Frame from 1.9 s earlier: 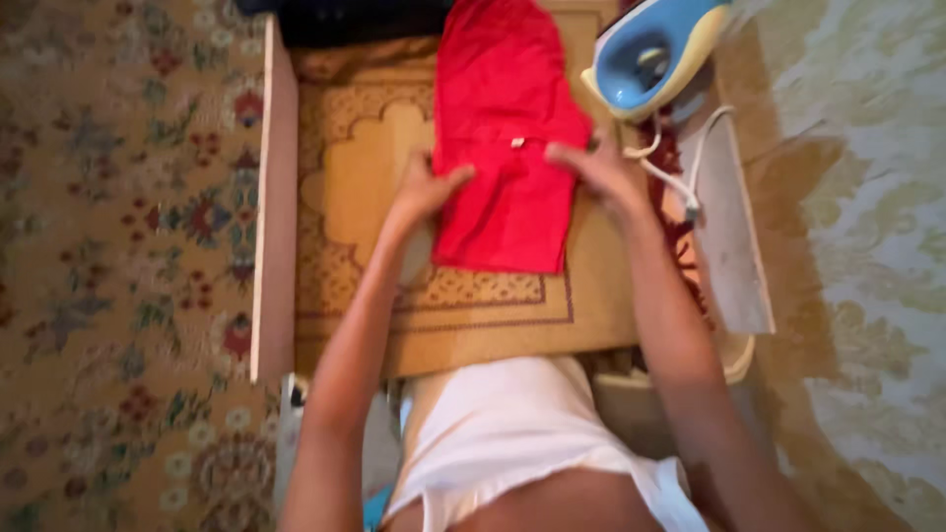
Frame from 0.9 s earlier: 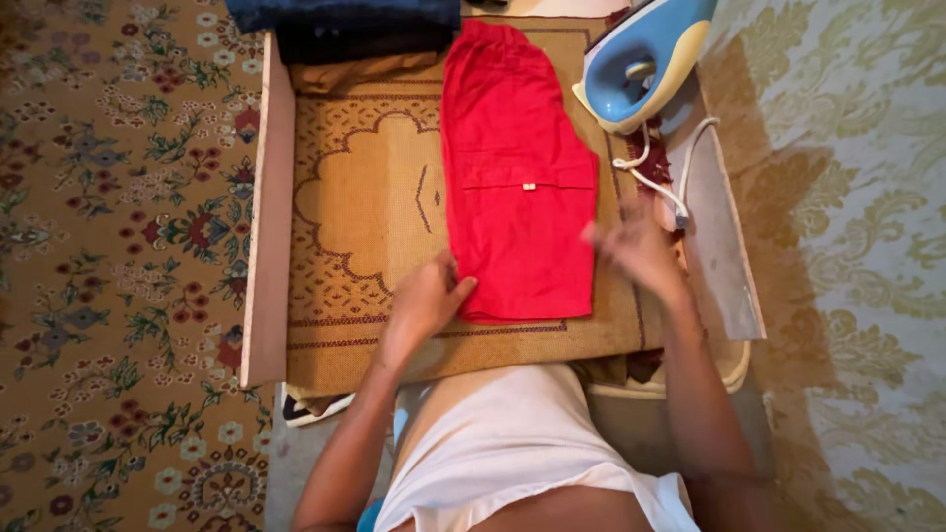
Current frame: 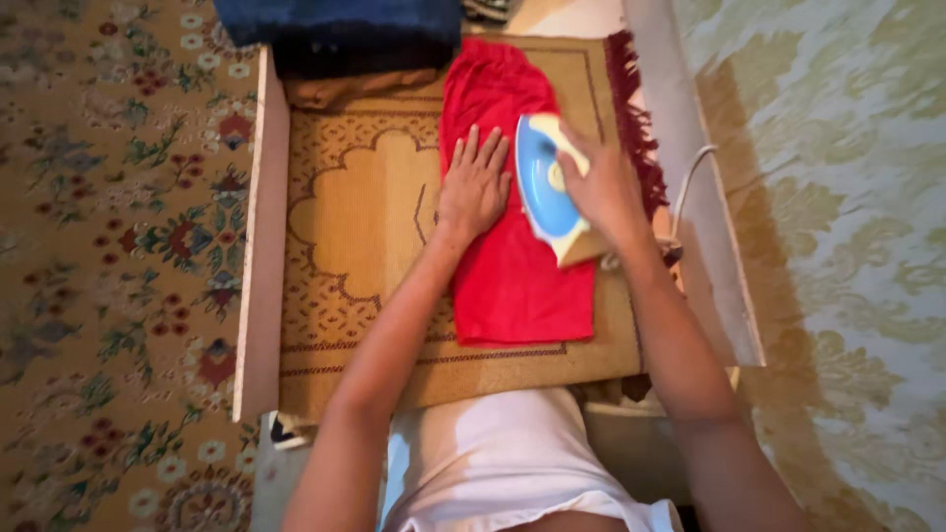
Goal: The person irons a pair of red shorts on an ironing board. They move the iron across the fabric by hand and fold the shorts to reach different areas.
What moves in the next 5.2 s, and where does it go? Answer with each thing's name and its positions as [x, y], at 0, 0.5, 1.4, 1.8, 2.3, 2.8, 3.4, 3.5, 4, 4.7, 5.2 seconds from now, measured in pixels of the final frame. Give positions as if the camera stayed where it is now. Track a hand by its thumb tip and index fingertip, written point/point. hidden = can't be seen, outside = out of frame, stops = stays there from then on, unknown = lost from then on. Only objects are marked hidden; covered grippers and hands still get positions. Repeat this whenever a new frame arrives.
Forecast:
blue and cream iron: [559, 186] [562, 191] [551, 167] [506, 164] [486, 174] [549, 258] [576, 182] [585, 222] [564, 156] [551, 189] [526, 197]
left hand: [508, 175]/[501, 137] [508, 180]/[482, 132] [477, 180]/[457, 142] [458, 170]/[448, 136] [448, 169]/[435, 133] [465, 181]/[462, 147] [528, 246]/[507, 188] [530, 246]/[509, 187] [537, 269]/[515, 205] [526, 275]/[502, 198] [509, 298]/[480, 187]
right hand: [558, 153]/[562, 119] [559, 156]/[561, 129] [554, 167]/[572, 113] [513, 163]/[528, 110] [490, 178]/[505, 122] [563, 281]/[573, 224] [576, 182]/[590, 125] [585, 235]/[600, 179] [559, 157]/[571, 102] [551, 183]/[570, 137] [536, 192]/[549, 142]

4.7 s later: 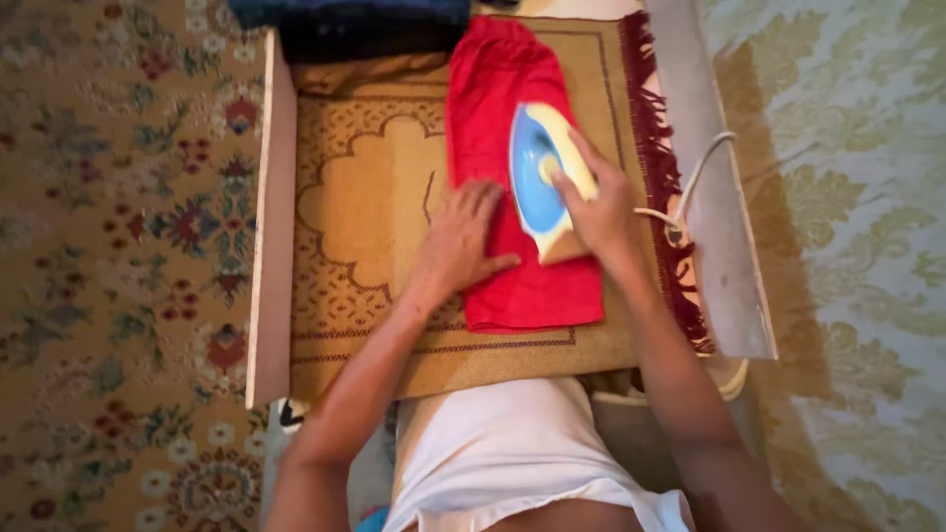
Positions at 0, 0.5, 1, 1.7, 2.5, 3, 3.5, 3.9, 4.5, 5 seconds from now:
blue and cream iron: [551, 180] [531, 188] [507, 169] [520, 271] [627, 250] [625, 242] [580, 161] [571, 125] [563, 115] [555, 104]
left hand: [525, 265]/[503, 185] [508, 288]/[480, 174] [490, 292]/[459, 160] [474, 290]/[457, 161] [519, 293]/[517, 192] [557, 256]/[544, 190] [567, 280]/[544, 200] [570, 295]/[546, 204] [573, 306]/[570, 222] [486, 182]/[457, 136]
right hand: [553, 171]/[573, 124] [536, 181]/[551, 129] [507, 161]/[522, 109] [535, 289]/[539, 237] [656, 259]/[665, 216] [651, 236]/[657, 194] [590, 152]/[596, 112] [576, 112]/[587, 71] [568, 97]/[582, 59] [561, 85]/[572, 45]

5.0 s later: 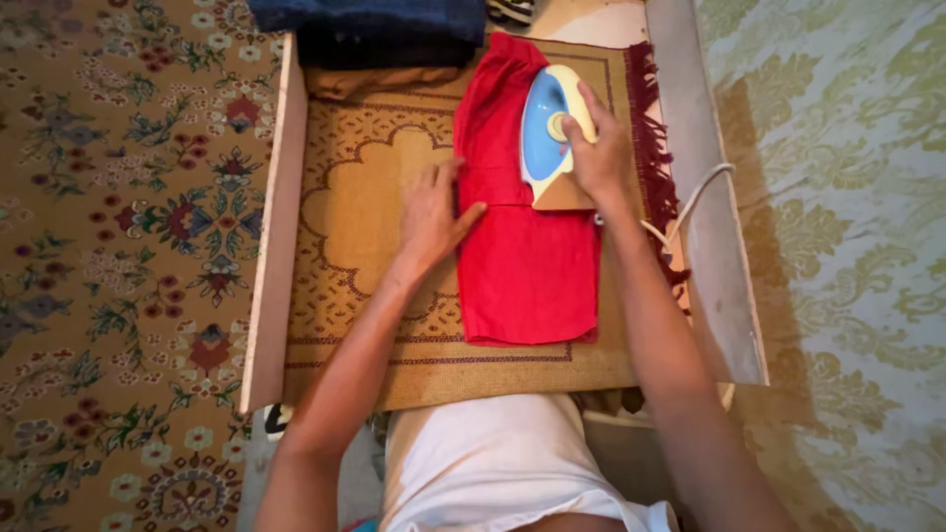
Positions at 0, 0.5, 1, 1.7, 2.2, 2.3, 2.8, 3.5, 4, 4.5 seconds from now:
blue and cream iron: [559, 137] [522, 144] [499, 153] [532, 259] [627, 231] [600, 216] [592, 287] [516, 280] [526, 208] [506, 193]
left hand: [485, 206]/[461, 159] [471, 192]/[449, 160] [462, 185]/[447, 162] [465, 201]/[454, 163] [509, 258]/[504, 202] [538, 288]/[522, 212] [521, 334]/[515, 221] [457, 289]/[458, 176] [478, 310]/[471, 198] [480, 319]/[457, 192]
right hand: [565, 120]/[579, 83] [526, 121]/[544, 86] [500, 127]/[519, 82] [543, 271]/[553, 225] [649, 244]/[667, 201] [618, 210]/[633, 169] [610, 297]/[622, 249] [528, 292]/[538, 238] [537, 202]/[548, 159] [514, 190]/[524, 149]

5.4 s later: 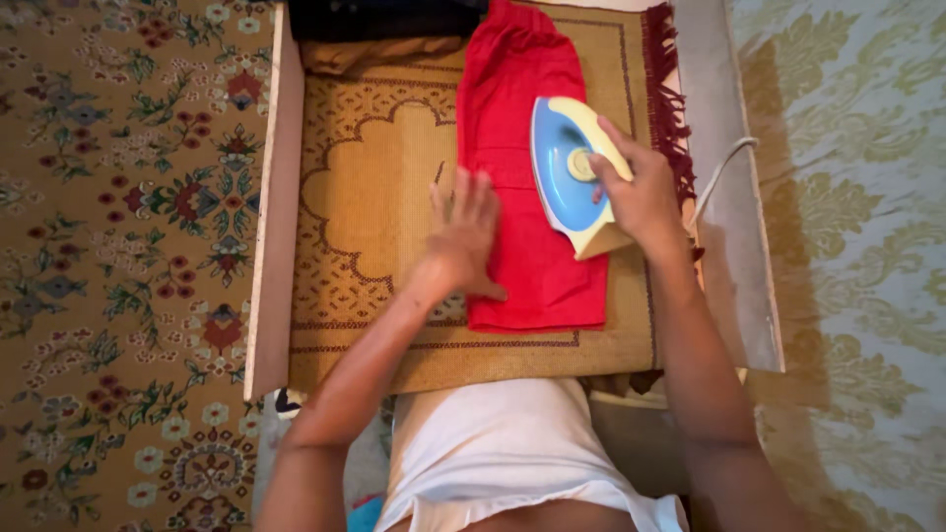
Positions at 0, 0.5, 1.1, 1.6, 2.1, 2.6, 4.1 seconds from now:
blue and cream iron: [578, 174] [581, 170] [584, 174] [557, 176] [518, 171] [513, 168] [515, 216]
left hand: [498, 303]/[488, 191] [574, 341]/[589, 281] [581, 353]/[601, 283] [584, 356]/[604, 282] [582, 358]/[597, 284] [581, 360]/[596, 284] [474, 162]/[470, 126]
right hand: [591, 154]/[599, 114] [591, 150]/[599, 113] [599, 162]/[607, 123] [568, 162]/[575, 122] [528, 160]/[536, 118] [521, 165]/[529, 122] [522, 211]/[538, 159]

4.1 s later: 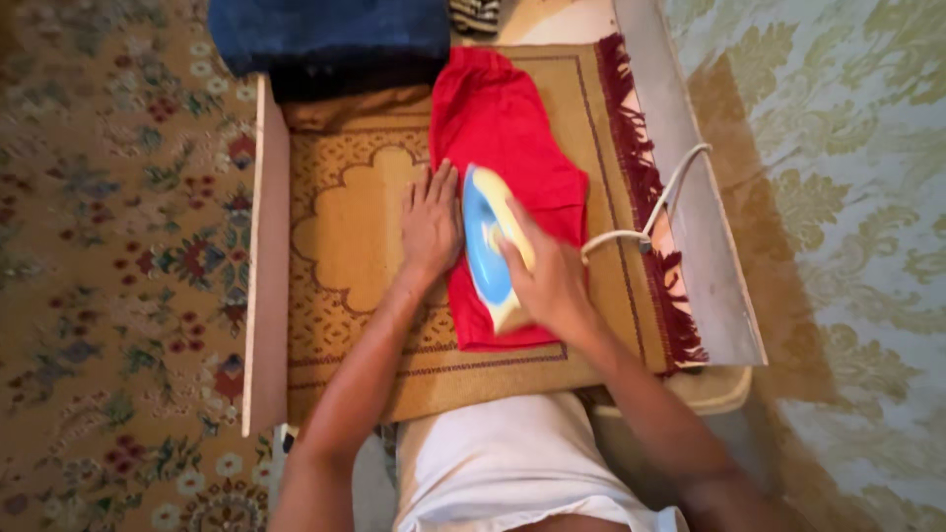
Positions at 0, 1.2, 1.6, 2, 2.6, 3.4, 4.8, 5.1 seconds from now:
blue and cream iron: [497, 247] [521, 149] [541, 220] [523, 151] [497, 166] [547, 185] [544, 144] [550, 139]
left hand: [460, 202]/[453, 169] [523, 265]/[490, 196] [501, 137]/[471, 67] [477, 184]/[460, 143] [457, 186]/[433, 150] [522, 262]/[518, 244] [591, 318]/[615, 297] [583, 348]/[593, 333]
right hand: [503, 241]/[512, 192] [524, 126]/[533, 89] [544, 207]/[552, 170] [523, 134]/[533, 96] [497, 146]/[507, 107] [550, 159]/[554, 123] [545, 127]/[555, 79] [548, 110]/[551, 74]

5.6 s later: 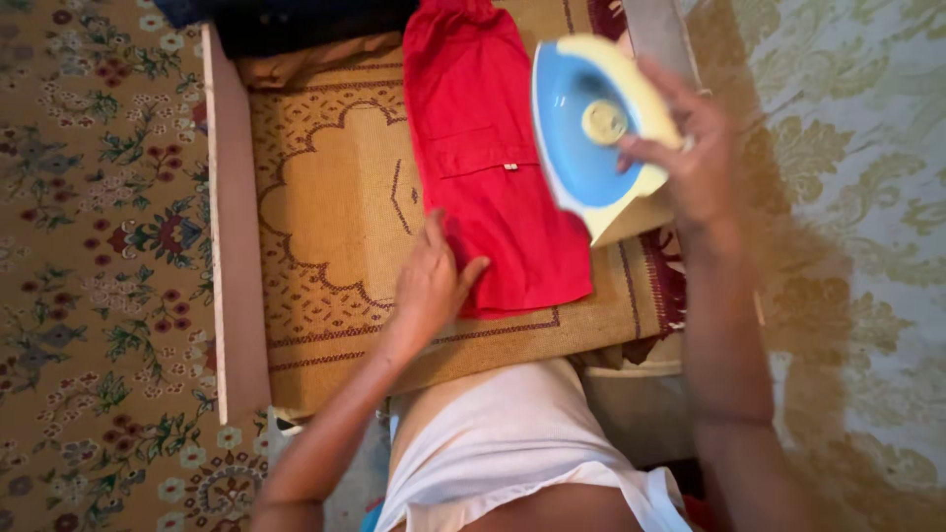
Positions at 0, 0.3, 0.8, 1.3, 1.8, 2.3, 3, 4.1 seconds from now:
blue and cream iron: [603, 136] [533, 175] [547, 217] [526, 163] [474, 182] [471, 188] [451, 134] [508, 126]
left hand: [490, 262]/[439, 215] [482, 249]/[426, 214] [468, 273]/[429, 233] [474, 282]/[446, 228] [464, 285]/[446, 247] [464, 292]/[440, 240] [465, 295]/[438, 242] [524, 298]/[513, 250]
right hand: [619, 143]/[634, 66] [534, 175]/[546, 125] [550, 222]/[569, 166] [520, 191]/[547, 124] [469, 216]/[484, 139] [480, 204]/[485, 142] [453, 147]/[461, 83] [514, 127]/[522, 68]

